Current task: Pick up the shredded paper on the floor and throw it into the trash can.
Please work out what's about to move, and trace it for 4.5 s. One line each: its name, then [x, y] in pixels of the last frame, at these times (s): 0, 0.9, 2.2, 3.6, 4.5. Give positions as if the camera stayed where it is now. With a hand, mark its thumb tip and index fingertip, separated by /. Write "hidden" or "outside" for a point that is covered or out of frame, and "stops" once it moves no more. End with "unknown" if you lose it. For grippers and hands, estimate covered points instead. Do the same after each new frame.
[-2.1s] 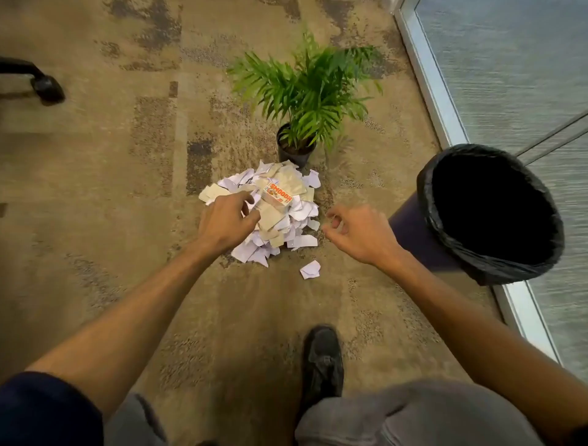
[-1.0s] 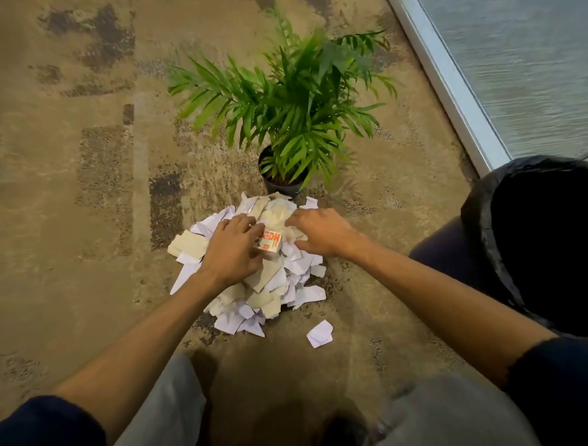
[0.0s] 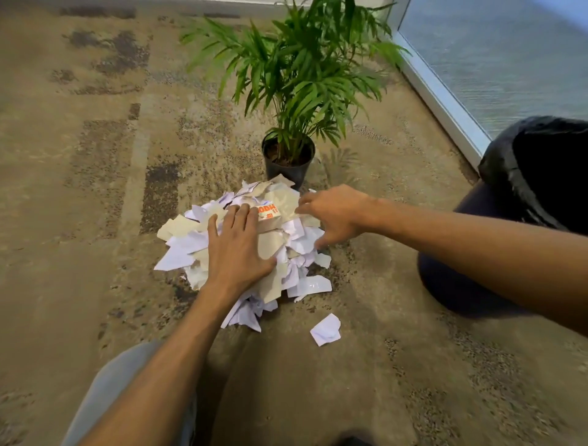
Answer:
small carton with orange print: [267, 215] [257, 211] [485, 74] hidden hidden
handful of paper scraps: hidden [280, 220] outside hidden hidden
left hand: [280, 250]/[254, 206] [252, 228]/[243, 209] [530, 105]/[484, 112] [542, 189]/[503, 207] [397, 171]/[404, 144]
right hand: [310, 243]/[292, 203] [288, 216]/[289, 207] outside [524, 227]/[535, 216] [390, 203]/[406, 164]

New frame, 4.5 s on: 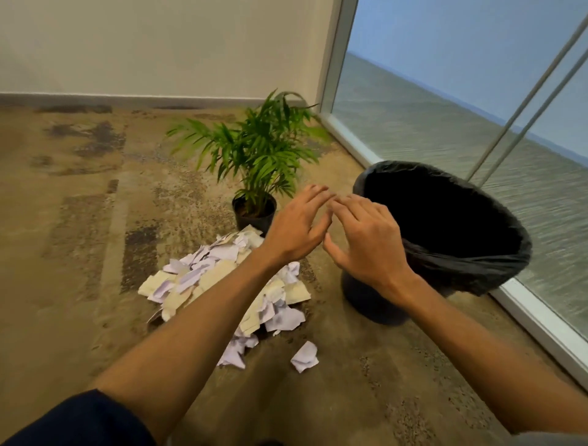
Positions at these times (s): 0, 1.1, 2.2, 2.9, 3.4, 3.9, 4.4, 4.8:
handful of paper scraps: hidden hidden [219, 272] [214, 273] [213, 242] [289, 184] [419, 212] hidden
handful of paper scraps: hidden hidden [254, 257] [251, 257] [268, 242] [334, 187] [432, 223] hidden
left hand: [329, 211]/[331, 193] [220, 287]/[217, 272] [216, 279]/[214, 271] [211, 279]/[207, 272] [202, 246]/[203, 256] [291, 176]/[291, 192] [414, 198]/[412, 198] [423, 221]/[414, 218]
right hand: [327, 232]/[333, 205] [244, 276]/[243, 270] [260, 249]/[259, 246] [255, 255]/[260, 257] [272, 233]/[271, 230] [347, 174]/[346, 163] [436, 213]/[446, 222] [428, 227]/[426, 219]

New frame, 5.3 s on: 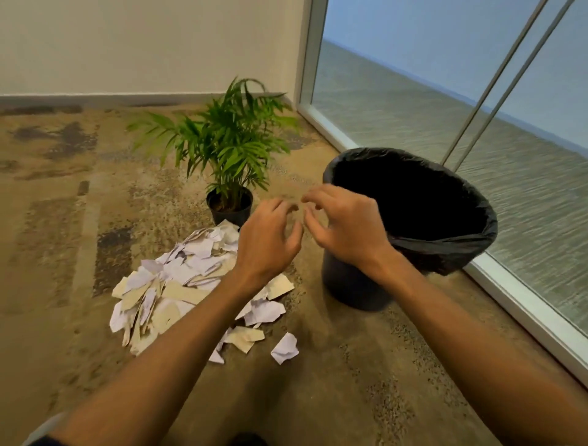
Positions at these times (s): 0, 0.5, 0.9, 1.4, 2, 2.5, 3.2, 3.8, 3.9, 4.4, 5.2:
handful of paper scraps: hidden hidden hidden hidden hidden hidden hidden [195, 265] [197, 264] [203, 250] [344, 151]
handful of paper scraps: hidden hidden hidden [257, 284] [242, 264] [244, 267] [234, 266] [237, 265] [239, 263] [248, 244] [370, 156]
left hand: [298, 223]/[295, 214] [292, 350]/[281, 334] [287, 346]/[283, 339] [196, 290]/[196, 287] [190, 273]/[186, 265] [204, 272]/[204, 267] [190, 270]/[189, 272] [190, 269]/[189, 271] [191, 266]/[190, 269] [195, 251]/[193, 259] [335, 156]/[332, 165]
right hand: [304, 209]/[302, 204] [283, 301]/[280, 289] [261, 322]/[259, 300] [258, 284]/[258, 284] [235, 267]/[242, 261] [247, 267]/[243, 263] [222, 270]/[248, 278] [243, 269]/[249, 270] [247, 265]/[253, 269] [253, 245]/[253, 247] [380, 153]/[389, 171]

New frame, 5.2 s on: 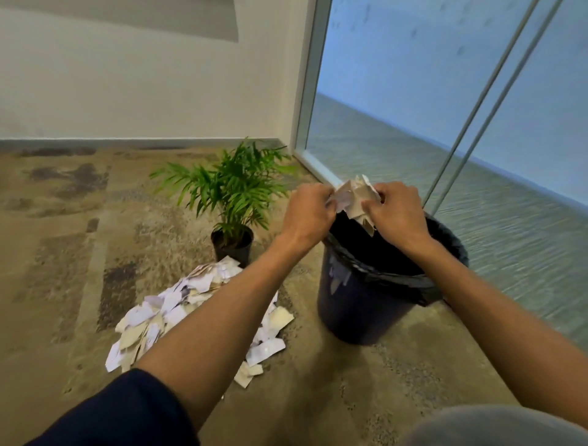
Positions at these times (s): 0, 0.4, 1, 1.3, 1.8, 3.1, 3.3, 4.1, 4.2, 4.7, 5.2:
handful of paper scraps: [341, 197] [386, 232] hidden hidden hidden hidden hidden hidden hidden hidden hidden
handful of paper scraps: [362, 201] [396, 242] hidden hidden hidden hidden hidden hidden hidden hidden hidden
handful of paper scraps: hidden hidden hidden hidden hidden hidden hidden [233, 294] [233, 292] [210, 295] [210, 298]
left hand: [333, 201]/[331, 208] [374, 228]/[373, 229] [376, 230]/[370, 228] [319, 230]/[318, 225] [193, 297]/[190, 289] [201, 317]/[201, 286] [211, 318]/[208, 291] [180, 288]/[185, 283] [179, 289]/[182, 280] [183, 296]/[183, 295] [184, 297]/[182, 302]
right hand: [370, 200]/[378, 214] [400, 238]/[404, 241] [385, 226]/[381, 219] [329, 218]/[327, 212] [244, 277]/[243, 267] [212, 313]/[208, 287] [225, 311]/[216, 280] [243, 288]/[239, 283] [241, 282]/[239, 277] [217, 294]/[213, 290] [205, 304]/[210, 286]

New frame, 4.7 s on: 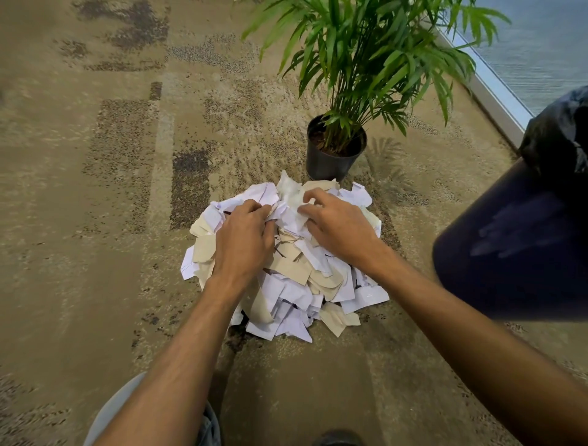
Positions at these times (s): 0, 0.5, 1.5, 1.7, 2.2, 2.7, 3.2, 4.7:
handful of paper scraps: [276, 211] [276, 213] [283, 193] [311, 177] outside outside hidden hidden
handful of paper scraps: [301, 219] [300, 223] [326, 200] [357, 181] outside outside hidden hidden
left hand: [269, 217]/[267, 212] [271, 218]/[266, 222] [279, 197]/[278, 212] [306, 180]/[303, 195] outside outside outside [306, 242]/[299, 220]
right hand: [311, 220]/[305, 212] [295, 231]/[301, 206] [340, 199]/[334, 195] [375, 182]/[365, 178] outside outside outside [313, 235]/[302, 219]

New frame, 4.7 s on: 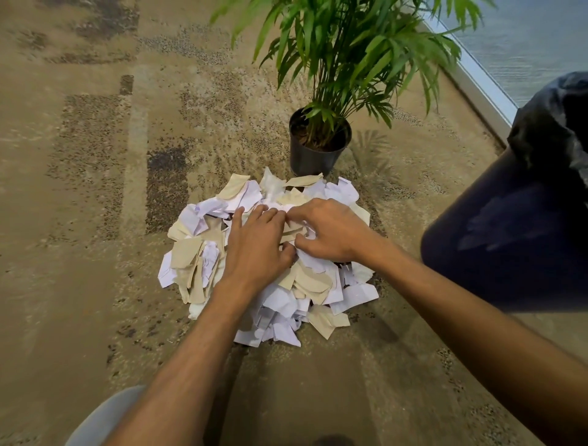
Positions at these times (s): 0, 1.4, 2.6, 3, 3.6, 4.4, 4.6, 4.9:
handful of paper scraps: hidden [286, 226] [268, 212] [267, 214] [277, 196] outside outside outside
handful of paper scraps: hidden [321, 221] [294, 217] [290, 224] [345, 196] outside outside outside
left hand: [292, 243]/[284, 220] [283, 235]/[274, 231] [260, 216]/[251, 226] [263, 218]/[252, 228] [277, 199]/[276, 196] outside outside outside
right hand: [299, 235]/[287, 219] [341, 215]/[335, 206] [292, 225]/[304, 211] [286, 230]/[289, 212] [340, 191]/[342, 198] outside outside outside

